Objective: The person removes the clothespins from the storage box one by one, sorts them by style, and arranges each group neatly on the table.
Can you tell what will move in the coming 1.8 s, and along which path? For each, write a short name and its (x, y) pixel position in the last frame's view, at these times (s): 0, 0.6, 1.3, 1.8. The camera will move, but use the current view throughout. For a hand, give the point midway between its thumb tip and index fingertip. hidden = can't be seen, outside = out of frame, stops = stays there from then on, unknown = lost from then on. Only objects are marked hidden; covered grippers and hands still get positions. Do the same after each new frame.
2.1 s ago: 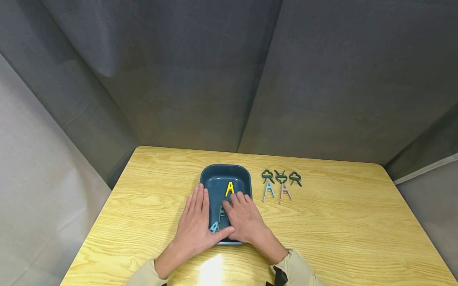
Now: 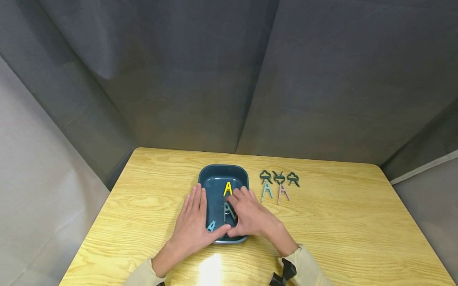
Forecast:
dark teal clothespin: (228, 211) (234, 206) (235, 205) (243, 200)
right hand: (232, 215) (238, 208) (239, 209) (246, 202)

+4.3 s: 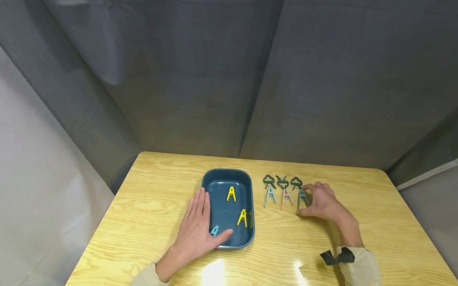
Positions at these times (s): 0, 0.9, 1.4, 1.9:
right hand: (304, 199) (301, 198) (300, 196) (291, 193)

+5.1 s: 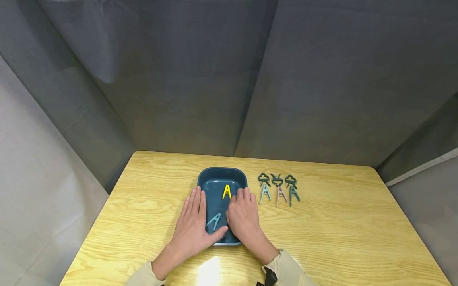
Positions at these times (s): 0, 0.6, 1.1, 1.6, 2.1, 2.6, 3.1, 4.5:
right hand: (241, 205) (243, 204) (240, 215) (237, 215) (221, 212) (223, 215) stops

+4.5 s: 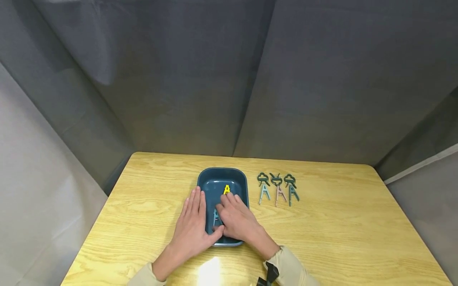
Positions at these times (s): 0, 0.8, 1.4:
bright blue clothespin: (216, 217) (224, 213) (234, 210)
right hand: (224, 217) (229, 211) (237, 209)

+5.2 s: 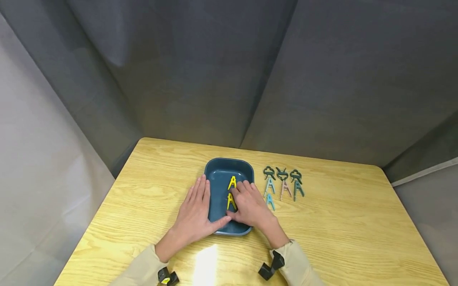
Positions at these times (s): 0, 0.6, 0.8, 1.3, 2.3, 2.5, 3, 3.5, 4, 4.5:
yellow clothespin: (231, 201) (231, 202) (230, 202) (230, 203) (230, 203) (230, 203) (229, 204) (233, 200) (238, 202) (247, 203)
right hand: (236, 200) (236, 201) (236, 201) (236, 201) (235, 203) (235, 203) (234, 203) (237, 200) (242, 202) (252, 202)

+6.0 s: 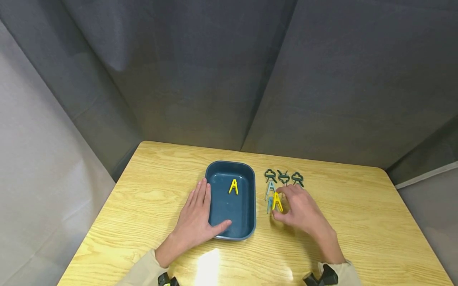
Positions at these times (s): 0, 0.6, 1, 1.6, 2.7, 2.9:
yellow clothespin: (277, 202) (288, 205) (288, 206) (289, 206) (290, 203) (290, 203)
right hand: (281, 200) (291, 203) (291, 205) (292, 205) (266, 203) (260, 203)

